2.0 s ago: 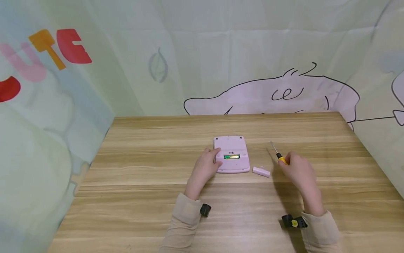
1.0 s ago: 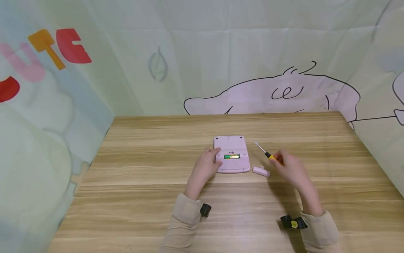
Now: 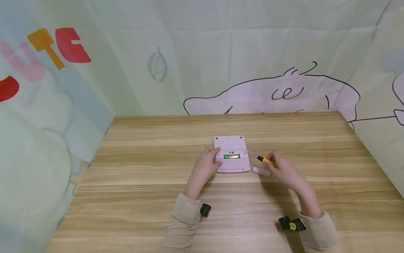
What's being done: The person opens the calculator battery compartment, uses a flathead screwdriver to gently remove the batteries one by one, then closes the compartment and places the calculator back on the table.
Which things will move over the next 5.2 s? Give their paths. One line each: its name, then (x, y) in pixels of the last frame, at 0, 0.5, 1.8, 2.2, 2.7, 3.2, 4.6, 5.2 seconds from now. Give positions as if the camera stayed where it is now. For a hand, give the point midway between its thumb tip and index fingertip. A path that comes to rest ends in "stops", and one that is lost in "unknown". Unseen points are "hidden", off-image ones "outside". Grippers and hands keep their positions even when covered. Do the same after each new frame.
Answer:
yellow-handled flathead screwdriver: (265, 160) (260, 162) (257, 163) (254, 160) (249, 158) (253, 158) (261, 159) (261, 160)
right hand: (256, 161) (252, 164) (249, 165) (246, 162) (243, 160) (245, 159) (253, 161) (253, 162)

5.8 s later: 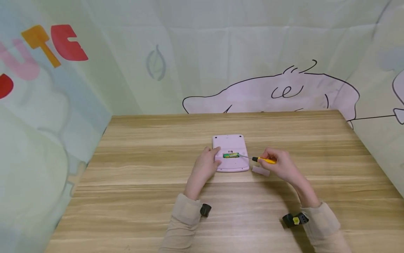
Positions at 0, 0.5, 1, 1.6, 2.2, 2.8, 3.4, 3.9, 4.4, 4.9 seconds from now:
yellow-handled flathead screwdriver: (260, 160) (260, 160) (260, 157) (267, 156) (273, 153) (279, 154) (279, 156) (281, 157) stops
right hand: (252, 162) (252, 163) (252, 160) (258, 158) (263, 153) (269, 154) (270, 157) (271, 158) stops

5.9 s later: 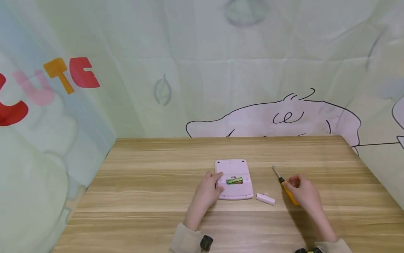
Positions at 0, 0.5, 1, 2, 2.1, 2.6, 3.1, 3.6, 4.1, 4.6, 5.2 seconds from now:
right hand: (278, 182) (278, 178) (273, 173) (258, 172) (258, 172) (252, 173) (248, 175) (242, 175) (238, 176) (235, 177) (233, 177)

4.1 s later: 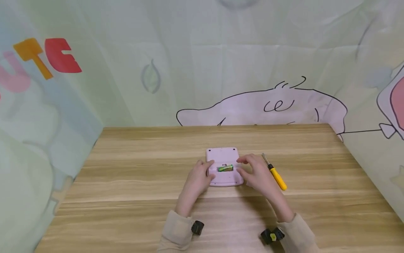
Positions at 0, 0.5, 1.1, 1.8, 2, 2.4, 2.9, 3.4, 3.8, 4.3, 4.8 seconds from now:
green and gold battery: (225, 168) (225, 168) (226, 168) (226, 168) (226, 168) (227, 168) (229, 168) (232, 167) (235, 167) (237, 166) (239, 165)

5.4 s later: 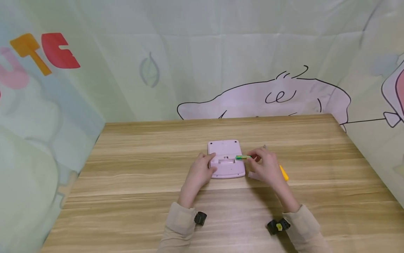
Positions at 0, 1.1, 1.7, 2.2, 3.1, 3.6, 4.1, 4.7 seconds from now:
green and gold battery: (244, 157) (250, 157) (253, 158) (253, 160) stops
right hand: (240, 157) (247, 157) (250, 157) (250, 158) (250, 158) (251, 160) stops

